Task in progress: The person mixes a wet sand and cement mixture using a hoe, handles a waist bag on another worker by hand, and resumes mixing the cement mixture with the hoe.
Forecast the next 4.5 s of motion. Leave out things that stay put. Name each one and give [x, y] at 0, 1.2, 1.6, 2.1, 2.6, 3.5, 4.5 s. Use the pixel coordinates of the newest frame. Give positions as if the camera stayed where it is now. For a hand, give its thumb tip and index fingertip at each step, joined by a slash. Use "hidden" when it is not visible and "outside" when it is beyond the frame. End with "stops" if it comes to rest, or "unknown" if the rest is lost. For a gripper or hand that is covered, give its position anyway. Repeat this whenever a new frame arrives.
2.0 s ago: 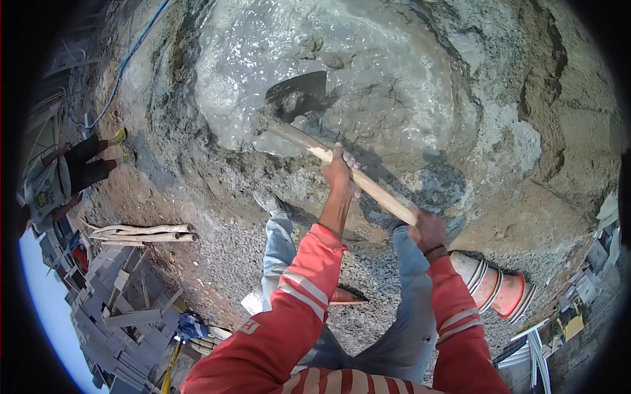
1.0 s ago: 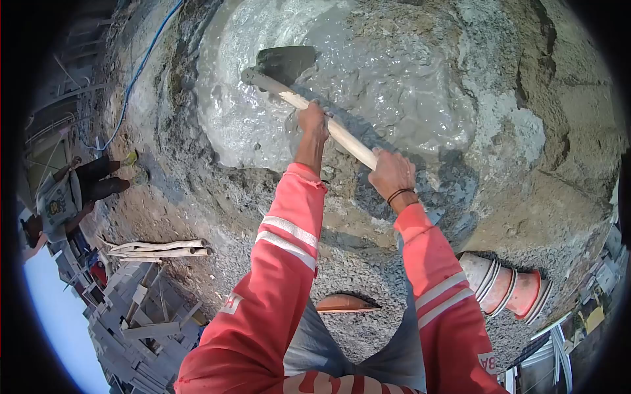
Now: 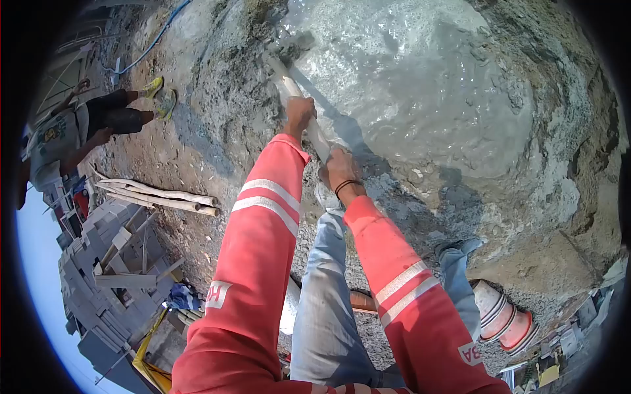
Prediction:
hoe with wooden handle: [293, 89] [421, 164] [480, 181] [548, 100] [473, 155] [403, 163] [425, 139]
left hand: [311, 98]/[311, 105] [447, 152]/[446, 161] [485, 184]/[484, 185] [547, 128]/[541, 123] [468, 185]/[458, 178] [405, 199]/[395, 187] [421, 192]/[413, 172]
right hand: [328, 160]/[334, 153] [492, 242]/[495, 222] [498, 270]/[503, 259] [513, 210]/[524, 198] [440, 246]/[448, 236] [382, 270]/[388, 261] [380, 231]/[397, 227]

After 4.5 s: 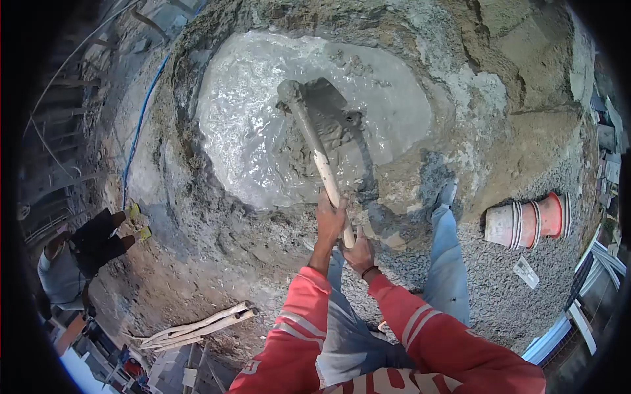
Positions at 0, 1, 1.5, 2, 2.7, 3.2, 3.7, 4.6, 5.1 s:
hoe with wooden handle: [322, 164] [574, 203] [480, 197] [441, 216] [537, 249] [426, 237] [408, 232] [547, 181] [487, 182]
left hand: [341, 196]/[329, 188] [537, 253]/[534, 244] [463, 239]/[454, 234] [397, 264]/[391, 251] [457, 292]/[456, 280] [408, 270]/[398, 264] [330, 288]/[322, 274] [511, 234]/[504, 228] [472, 230]/[464, 223]
right hand: [342, 237]/[354, 227] [560, 219]/[559, 219] [466, 209]/[465, 213] [443, 192]/[438, 197] [522, 249]/[521, 245] [411, 240]/[406, 246] [402, 213]/[397, 219] [534, 188]/[534, 193] [468, 194]/[474, 194]

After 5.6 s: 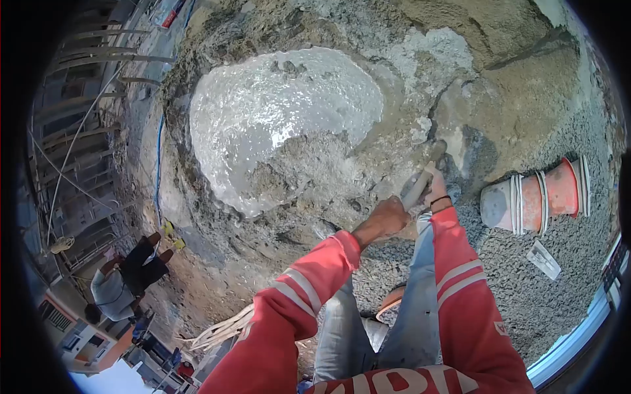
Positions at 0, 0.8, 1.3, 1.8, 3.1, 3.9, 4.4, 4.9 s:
hoe with wooden handle: [426, 174] [420, 162] [462, 135] [421, 195] [482, 83] [369, 132] [426, 33] [429, 93]
left hand: [409, 213]/[396, 210] [361, 244]/[357, 230] [445, 193]/[435, 190] [404, 257]/[391, 252] [419, 139]/[409, 128] [316, 186]/[310, 180] [439, 115]/[434, 117] [436, 153]/[425, 160]
right hand: [425, 165]/[422, 170] [395, 173]/[395, 179] [449, 142]/[456, 146] [408, 208]/[411, 210] [450, 89]/[450, 91] [340, 143]/[349, 145] [418, 60]/[433, 53] [419, 113]/[422, 121]

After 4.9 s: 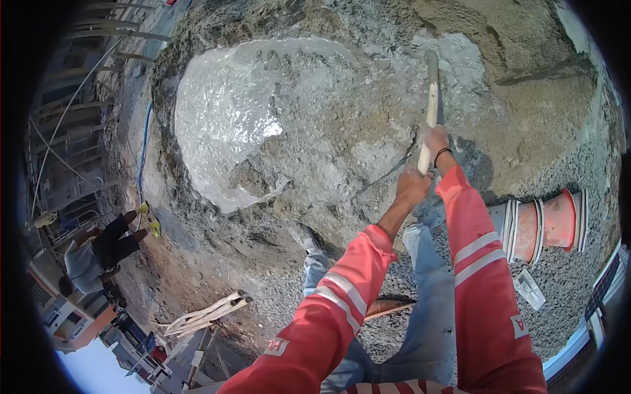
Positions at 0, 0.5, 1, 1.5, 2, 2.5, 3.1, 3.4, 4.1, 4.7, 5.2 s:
hoe with wooden handle: [433, 100] [345, 152] [295, 189] [444, 52] [425, 102] [408, 177] [257, 228] [211, 255] [277, 358] [308, 390] [243, 328]
left hand: [432, 171]/[419, 176] [286, 216]/[286, 203] [252, 263]/[251, 255] [443, 133]/[433, 133] [428, 179]/[420, 183] [387, 244]/[376, 237] [217, 276]/[217, 264] [192, 311]/[192, 297] [275, 375]/[279, 373] [300, 389]/[305, 385] [236, 370]/[238, 367]
right hand: [418, 121]/[421, 130] [370, 118]/[371, 126] [267, 194]/[274, 194] [431, 64]/[442, 65] [414, 123]/[422, 125] [398, 184]/[397, 189] [269, 208]/[272, 218] [233, 224]/[237, 230] [243, 317]/[255, 322] [265, 332]/[273, 336] [266, 345]/[272, 348]

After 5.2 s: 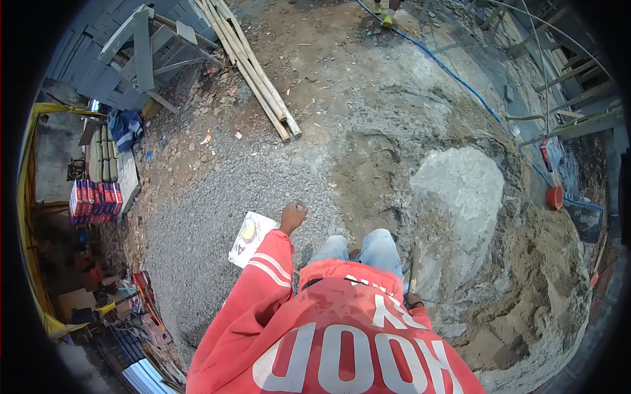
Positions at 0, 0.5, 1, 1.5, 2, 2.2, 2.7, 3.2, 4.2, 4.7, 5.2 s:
hoe with wooden handle: [414, 273] [424, 179] [422, 103] [390, 92] [395, 88] [388, 91] [377, 87] [357, 83] [413, 125] [407, 172] [403, 76]
left hand: [304, 205]/[303, 204] [305, 195]/[305, 195] [325, 140]/[324, 140] [313, 164]/[311, 168] [299, 158]/[298, 161] [297, 159]/[296, 161] [350, 88]/[349, 91] [359, 87]/[357, 88] [410, 129]/[409, 130] [414, 173]/[413, 173] [399, 90]/[398, 91]
right hand: [405, 290]/[402, 293] [394, 222]/[392, 230] [419, 109]/[424, 112] [386, 92]/[389, 93] [389, 89]/[393, 89] [385, 92]/[388, 93] [375, 92]/[382, 93] [343, 99]/[349, 105] [420, 157]/[421, 159] [420, 225]/[424, 224] [386, 101]/[390, 102]

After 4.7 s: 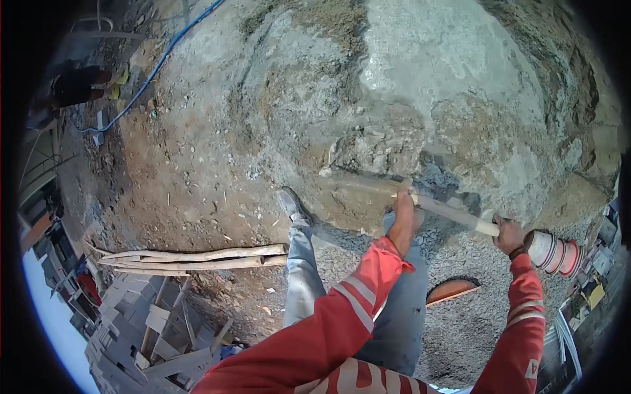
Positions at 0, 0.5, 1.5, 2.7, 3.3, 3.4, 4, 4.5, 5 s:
hoe with wooden handle: [402, 192] [202, 129] [385, 154] [214, 145] [303, 161] [322, 154] [296, 195] [255, 184] [338, 186]
left hand: [409, 180]/[410, 187] [231, 139]/[232, 143] [389, 136]/[387, 139] [240, 149]/[239, 156] [326, 151]/[329, 153] [332, 138]/[332, 142] [306, 181]/[305, 187] [283, 192]/[283, 196] [342, 173]/[345, 173]
right hand: [494, 231]/[496, 220] [252, 182]/[254, 167] [488, 227]/[489, 215] [245, 190]/[250, 180] [369, 197]/[372, 185] [424, 189]/[421, 174] [400, 265]/[398, 247] [315, 244]/[317, 227] [419, 218]/[420, 206]

